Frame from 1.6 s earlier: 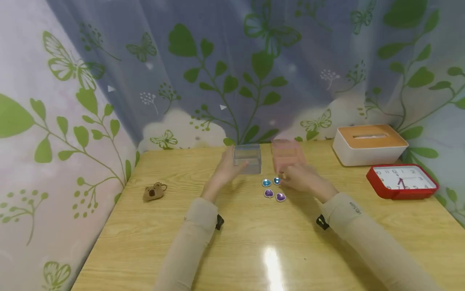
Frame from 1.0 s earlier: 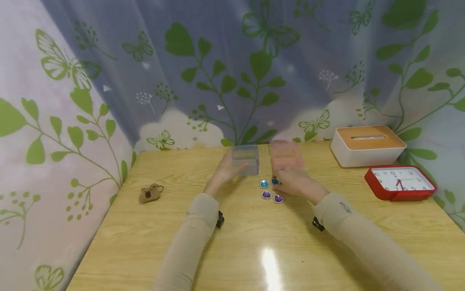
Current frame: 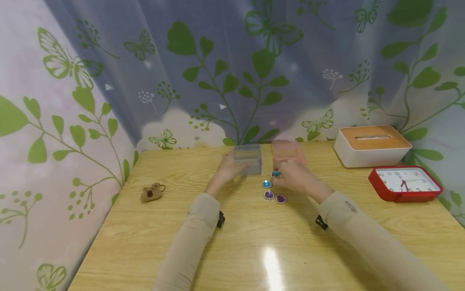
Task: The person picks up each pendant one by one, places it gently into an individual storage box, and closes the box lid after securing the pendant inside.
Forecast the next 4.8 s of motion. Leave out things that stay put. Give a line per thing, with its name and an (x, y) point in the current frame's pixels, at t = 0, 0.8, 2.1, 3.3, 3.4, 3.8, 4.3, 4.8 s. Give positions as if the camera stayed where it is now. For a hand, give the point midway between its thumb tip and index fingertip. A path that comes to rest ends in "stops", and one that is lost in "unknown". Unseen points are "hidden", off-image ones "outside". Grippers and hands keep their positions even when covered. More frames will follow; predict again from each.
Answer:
blue heart pendant: (276, 173) (260, 162) (248, 154) (240, 163) stops
right hand: (274, 176) (258, 163) (245, 157) (247, 147) (249, 146) (258, 155) (264, 174) (265, 184)

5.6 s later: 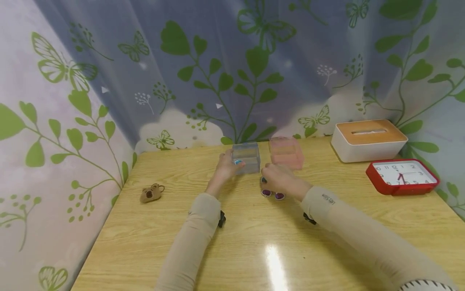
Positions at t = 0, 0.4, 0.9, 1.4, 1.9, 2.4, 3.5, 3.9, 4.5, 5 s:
blue heart pendant: (264, 180) (265, 171) (259, 158) (256, 156) (252, 156) hidden (248, 164) stops
left hand: (238, 155) (238, 155) (238, 155) (238, 155) (237, 155) (237, 155) (238, 155) (241, 151) (278, 182) (280, 194)
right hand: (264, 181) (261, 172) (257, 159) (253, 157) (251, 157) (250, 158) (284, 145) (289, 148) stops

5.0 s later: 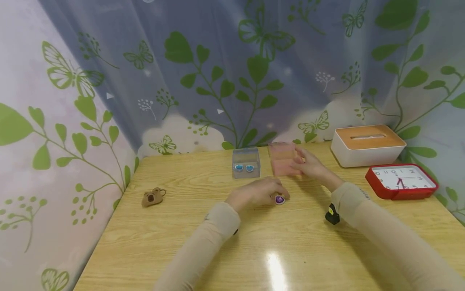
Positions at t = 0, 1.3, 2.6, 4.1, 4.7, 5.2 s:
purple heart pendant: (280, 199) (276, 173) (279, 161) (282, 167) stops
left hand: (280, 198) (277, 174) (282, 160) (285, 159) (274, 184) (270, 192)

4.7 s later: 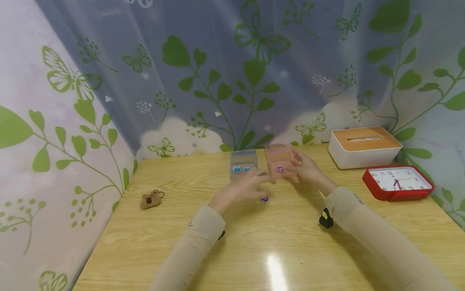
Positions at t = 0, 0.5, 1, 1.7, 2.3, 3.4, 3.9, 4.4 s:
purple heart pendant: (264, 198) (264, 198) (264, 197) (270, 181) (274, 168) (286, 160) (290, 161) (289, 164)
left hand: (271, 185) (267, 193) (265, 197) unknown

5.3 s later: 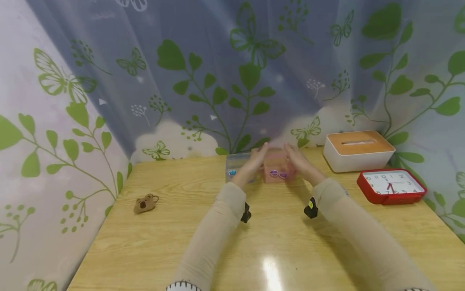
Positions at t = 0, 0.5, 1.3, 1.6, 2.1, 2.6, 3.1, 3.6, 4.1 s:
left hand: (263, 146) (261, 142) (265, 150) (269, 157) (265, 168) (263, 162) (227, 145) (227, 152) (225, 149)
right hand: (284, 144) (286, 141) (286, 150) (282, 154) (283, 161) (281, 159) (254, 144) (246, 151) (248, 146)

